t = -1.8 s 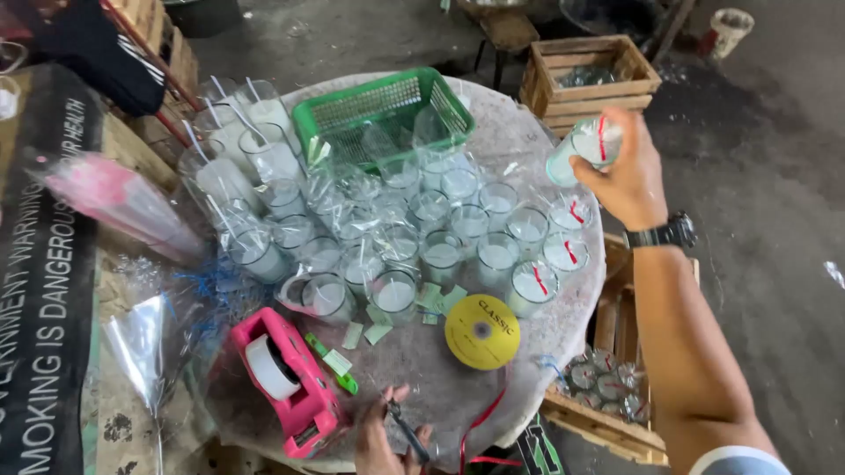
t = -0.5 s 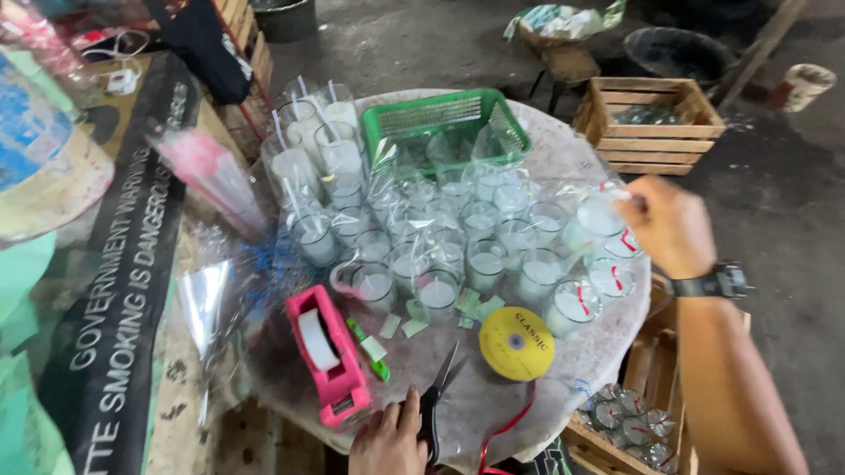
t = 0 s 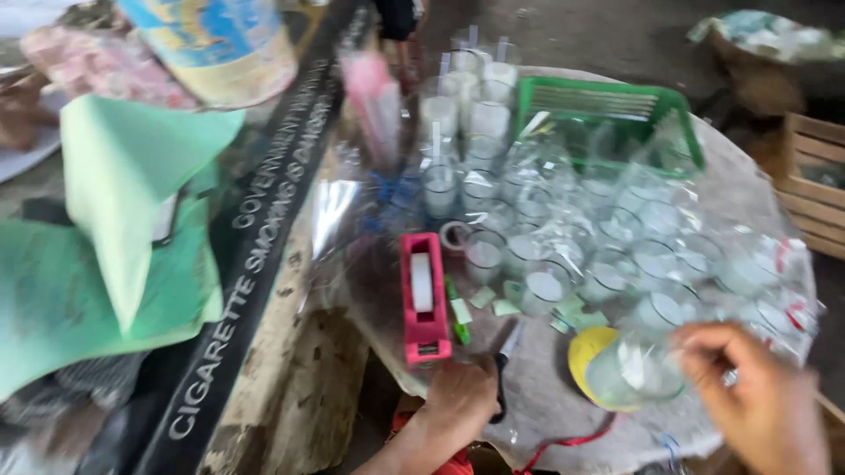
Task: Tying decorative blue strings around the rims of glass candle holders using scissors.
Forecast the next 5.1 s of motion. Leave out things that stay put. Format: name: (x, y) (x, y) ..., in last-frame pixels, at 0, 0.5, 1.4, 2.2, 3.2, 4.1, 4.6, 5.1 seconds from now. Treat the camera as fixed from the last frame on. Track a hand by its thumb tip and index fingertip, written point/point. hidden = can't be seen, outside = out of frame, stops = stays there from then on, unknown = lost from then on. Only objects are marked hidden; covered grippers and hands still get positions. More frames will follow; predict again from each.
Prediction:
cellophane-wrapped glass candle: (631, 372) (539, 382) (544, 382) (543, 379) (553, 382) (557, 381) (551, 377) (553, 384)
black-handled scissors: (502, 369) (526, 336) stops
blue string: hidden hidden hidden (412, 132) (503, 360) (467, 405) (479, 394) (486, 391)
left hand: (498, 402)/(480, 360) (383, 226)/(385, 228) (417, 154)/(411, 163) (394, 99)/(401, 106) (506, 335)/(516, 337) (537, 403)/(527, 345) (554, 407)/(549, 348) (543, 384)/(546, 379)
right hand: (688, 356)/(688, 346) (569, 371)/(566, 366) (564, 375)/(571, 370) (562, 372)/(569, 370) (654, 394)/(638, 369) (556, 411)/(578, 348) (572, 380)/(567, 371) (584, 381)/(564, 368)

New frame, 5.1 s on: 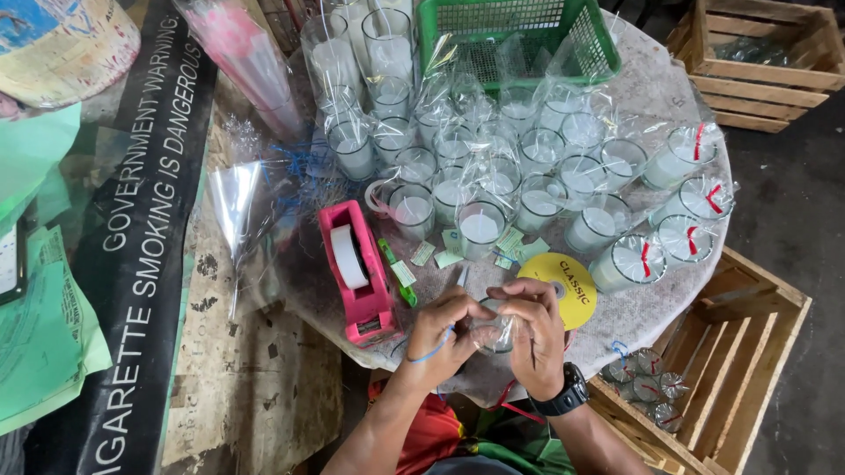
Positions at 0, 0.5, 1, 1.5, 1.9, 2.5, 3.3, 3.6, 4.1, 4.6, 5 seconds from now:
cellophane-wrapped glass candle: (492, 326) (497, 321) (505, 326) (506, 331) (508, 331) (509, 333) (509, 336) (508, 337) (512, 342) (517, 369) (529, 347)
blue string: (430, 350) (431, 345) (441, 354) (444, 355) (438, 348) (444, 348) (444, 330) (440, 321) (395, 320) (501, 317) (495, 345)
left hand: (485, 327)/(486, 322) (492, 317)/(491, 312) (500, 324)/(496, 320) (501, 325)/(506, 326) (505, 337)/(494, 326) (498, 325)/(495, 322) (498, 328)/(495, 325) (499, 328)/(489, 322) (423, 292)/(450, 301) (510, 317)/(505, 317) (510, 351)/(498, 346)
right hand: (519, 317)/(499, 309) (545, 326)/(533, 291) (534, 337)/(515, 294) (516, 337)/(529, 340) (527, 332)/(528, 337) (516, 335)/(505, 316) (522, 338)/(513, 321) (514, 345)/(508, 315) (530, 340)/(520, 326) (521, 371)/(536, 374) (539, 343)/(528, 333)

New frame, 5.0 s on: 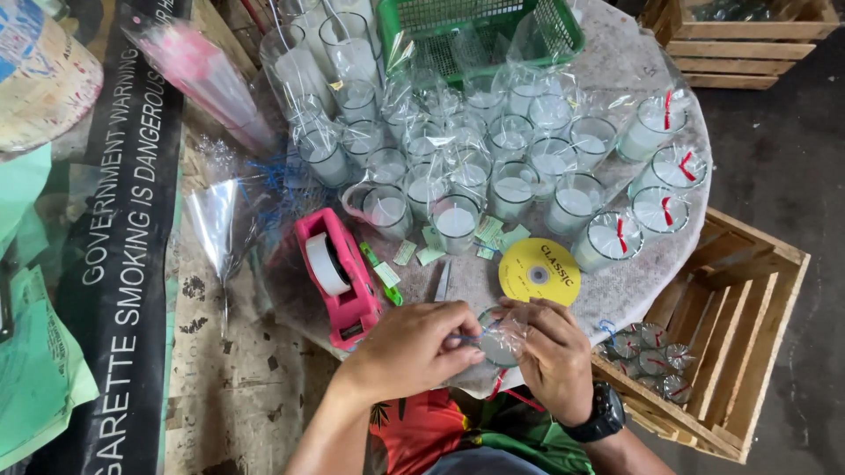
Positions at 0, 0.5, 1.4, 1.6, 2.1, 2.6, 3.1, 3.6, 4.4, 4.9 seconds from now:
cellophane-wrapped glass candle: (499, 338) (495, 345) (462, 364) (489, 388) (487, 290) (481, 309) (477, 307) (465, 315) (470, 321) (470, 321)
blue string: (465, 339) (500, 329) (494, 316) (493, 313) (500, 299) (486, 346) (443, 338) (464, 331) (467, 332) (460, 304)
left hand: (479, 344)/(468, 340) (501, 311)/(485, 312) (492, 377)/(500, 365) (462, 293)/(468, 291) (499, 332)/(497, 322) (496, 358)/(495, 368) (436, 341)/(450, 363) (491, 379)/(477, 395) (484, 370)/(478, 392) (385, 309)/(376, 274)
right hand: (507, 333)/(498, 323) (502, 336)/(505, 340) (516, 335)/(505, 353) (522, 338)/(507, 349) (518, 278)/(508, 272) (498, 297)/(499, 299) (479, 299)/(483, 297) (461, 297)/(450, 290) (503, 309)/(503, 288) (465, 316)/(464, 315)

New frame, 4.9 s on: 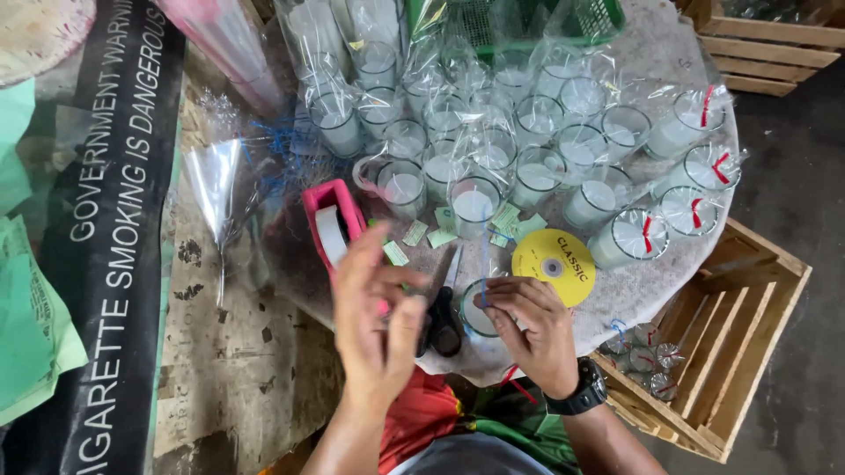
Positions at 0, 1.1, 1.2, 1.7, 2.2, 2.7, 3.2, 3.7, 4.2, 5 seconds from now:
blue string: (483, 296) (486, 326) (481, 300) (490, 295) (490, 304) (497, 315) (503, 312) (507, 312) (520, 342) (472, 287)
left hand: (419, 299)/(409, 259) (478, 283)/(478, 282) (479, 279)/(475, 274) (481, 297)/(474, 308) (480, 293)/(478, 303) (483, 295)/(478, 305) (484, 293)/(447, 287) (475, 225)/(456, 250) (469, 245)/(445, 219) (479, 293)/(471, 298)
right hand: (489, 308)/(487, 307) (496, 299)/(497, 299) (500, 300)/(496, 296) (508, 294)/(503, 290) (499, 313)/(501, 308) (504, 328)/(506, 321) (624, 313)/(609, 344) (610, 365)/(598, 398) (605, 367)/(568, 374) (523, 332)/(504, 329)

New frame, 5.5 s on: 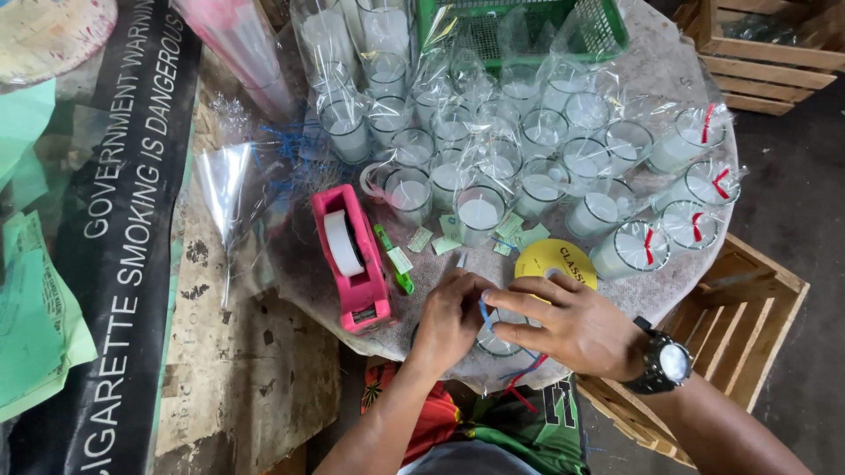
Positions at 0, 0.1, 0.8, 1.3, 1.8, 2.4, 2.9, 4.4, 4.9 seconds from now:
black-handled scissors: (459, 264) (459, 264) (459, 264) (459, 264) (459, 264) (459, 264) (459, 264) (432, 396) (460, 426)
blue string: (486, 314) (487, 309) (490, 351) (512, 301) (513, 298) (507, 329) (520, 327) (466, 298) (545, 295)
left hand: (490, 292)/(495, 295) (489, 291)/(494, 293) (505, 315)/(507, 309) (506, 300)/(499, 299) (502, 306)/(494, 319) (494, 308)/(486, 306) (477, 262)/(475, 262) (433, 410)/(450, 392) (468, 430)/(476, 439)
right hand: (515, 323)/(492, 326) (511, 332)/(493, 331) (512, 308)/(505, 308) (522, 313)/(522, 313) (526, 321)/(519, 312) (530, 343)/(535, 345) (567, 382)/(570, 386) (478, 320)/(476, 294) (545, 316)/(531, 321)

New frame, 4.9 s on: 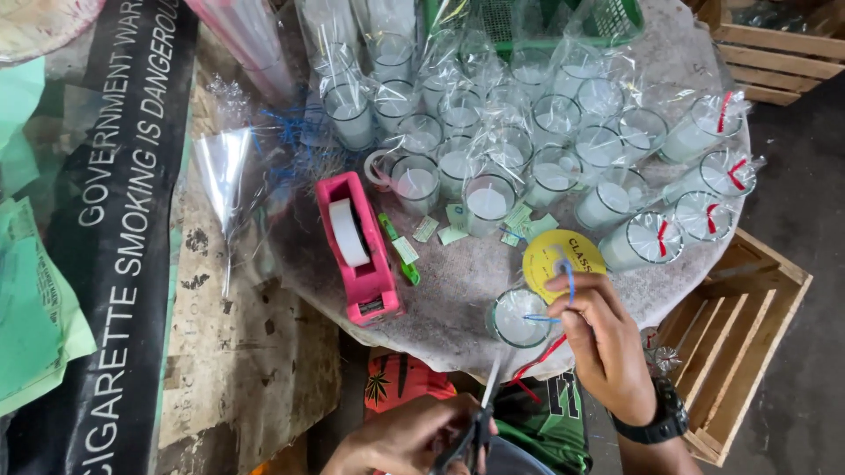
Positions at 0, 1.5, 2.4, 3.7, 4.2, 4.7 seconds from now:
black-handled scissors: (478, 425) (478, 307) (490, 302) stops
blue string: (562, 290) (536, 313) (536, 313) hidden hidden hidden
yellow spool of red ribbon: (564, 267) (564, 267) (588, 273) (580, 275) stops
left hand: (483, 427)/(490, 436) (478, 350)/(465, 312) (575, 428)/(563, 354) (544, 338)/(550, 323) (537, 322)/(538, 319) (537, 332)/(535, 344)
right hand: (566, 312)/(549, 317) (526, 414)/(532, 374) (554, 419)/(558, 409) (556, 339)/(561, 338) (558, 322)/(537, 290) (561, 317)/(546, 287)

